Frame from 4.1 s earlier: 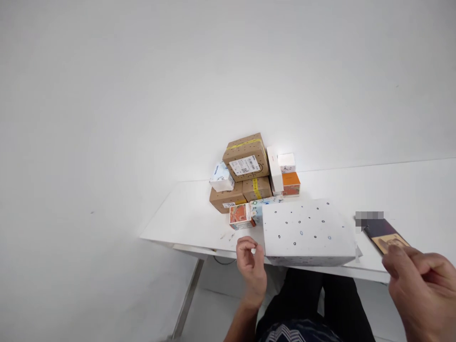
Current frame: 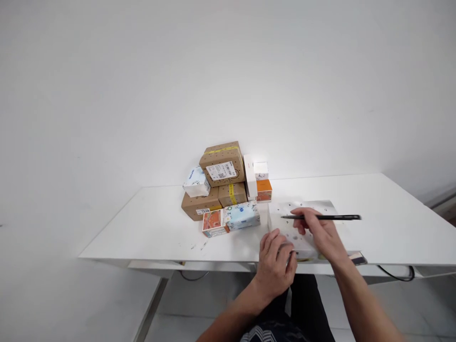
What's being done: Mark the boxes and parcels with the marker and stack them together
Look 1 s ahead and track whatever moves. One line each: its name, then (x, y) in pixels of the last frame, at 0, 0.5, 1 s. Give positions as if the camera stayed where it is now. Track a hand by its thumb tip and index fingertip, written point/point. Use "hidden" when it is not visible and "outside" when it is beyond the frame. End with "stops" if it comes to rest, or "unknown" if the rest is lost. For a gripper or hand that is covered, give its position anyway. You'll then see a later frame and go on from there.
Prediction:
black marker pen: (322, 218) (309, 217) (305, 218)
right hand: (307, 209)/(295, 215) (288, 218)/(289, 226) (287, 220)/(288, 227)

